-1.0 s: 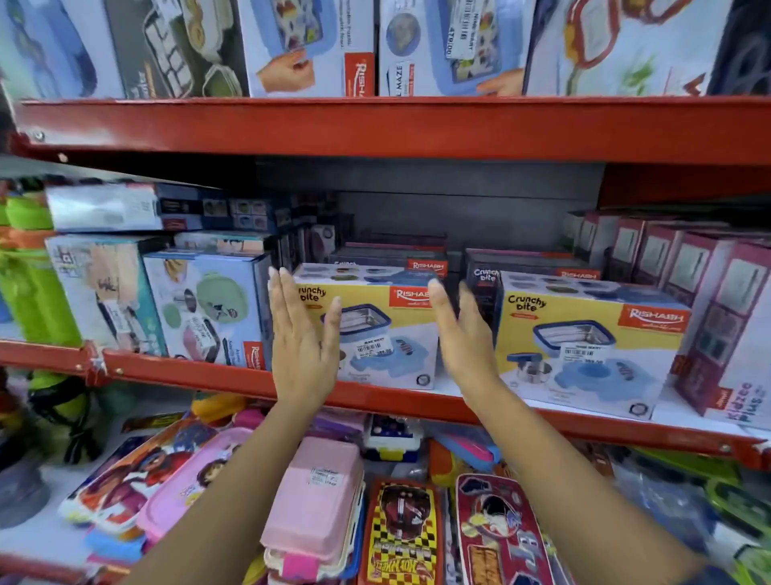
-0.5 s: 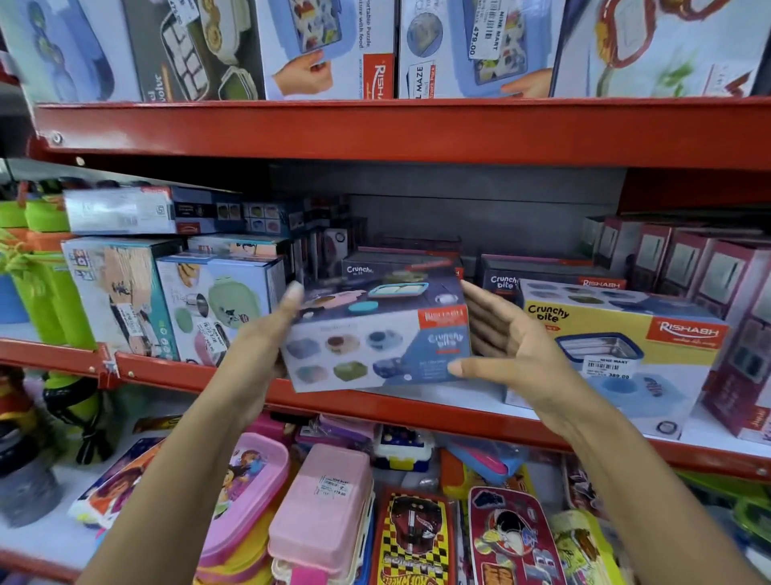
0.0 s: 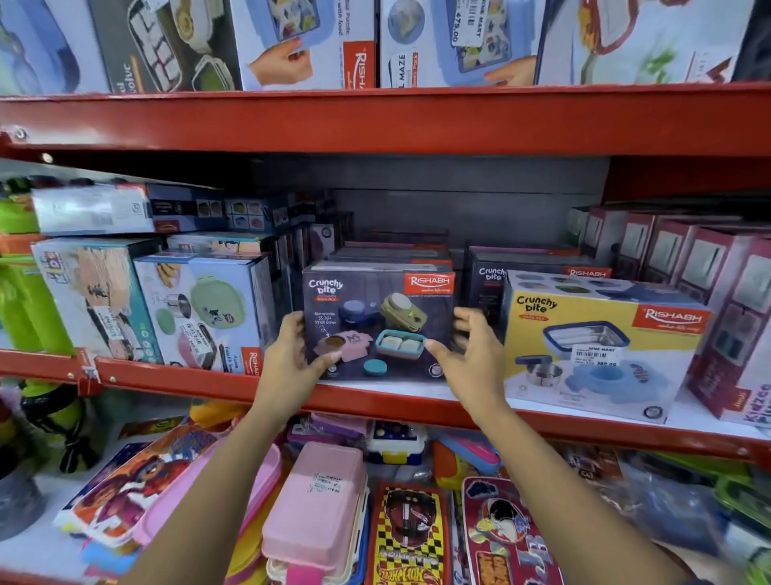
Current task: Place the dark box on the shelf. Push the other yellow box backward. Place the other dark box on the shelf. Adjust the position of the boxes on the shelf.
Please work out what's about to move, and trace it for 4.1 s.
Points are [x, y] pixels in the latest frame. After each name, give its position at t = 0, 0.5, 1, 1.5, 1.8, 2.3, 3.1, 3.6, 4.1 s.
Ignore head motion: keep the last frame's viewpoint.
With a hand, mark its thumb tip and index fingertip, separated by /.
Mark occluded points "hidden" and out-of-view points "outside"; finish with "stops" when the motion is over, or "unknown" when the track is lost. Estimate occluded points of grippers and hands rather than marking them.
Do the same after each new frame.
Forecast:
yellow and dark Crunchy Bite box: [600, 347] [600, 347] [611, 335] [591, 315] [575, 335] [578, 341] [586, 357] stops
left hand: [339, 358]/[315, 317] [484, 366]/[445, 316] [510, 308]/[532, 328] [523, 351]/[509, 313] [494, 376]/[492, 322] [511, 359]/[482, 303] [466, 378]/[435, 321] [350, 353]/[306, 309] [323, 362]/[288, 317]
right hand: [426, 343]/[451, 313] [582, 340]/[598, 323] [694, 313]/[683, 325] [646, 381]/[675, 334] [618, 375]/[652, 343] [613, 364]/[676, 319] [592, 377]/[654, 326] [420, 361]/[459, 322] [420, 383]/[459, 337]

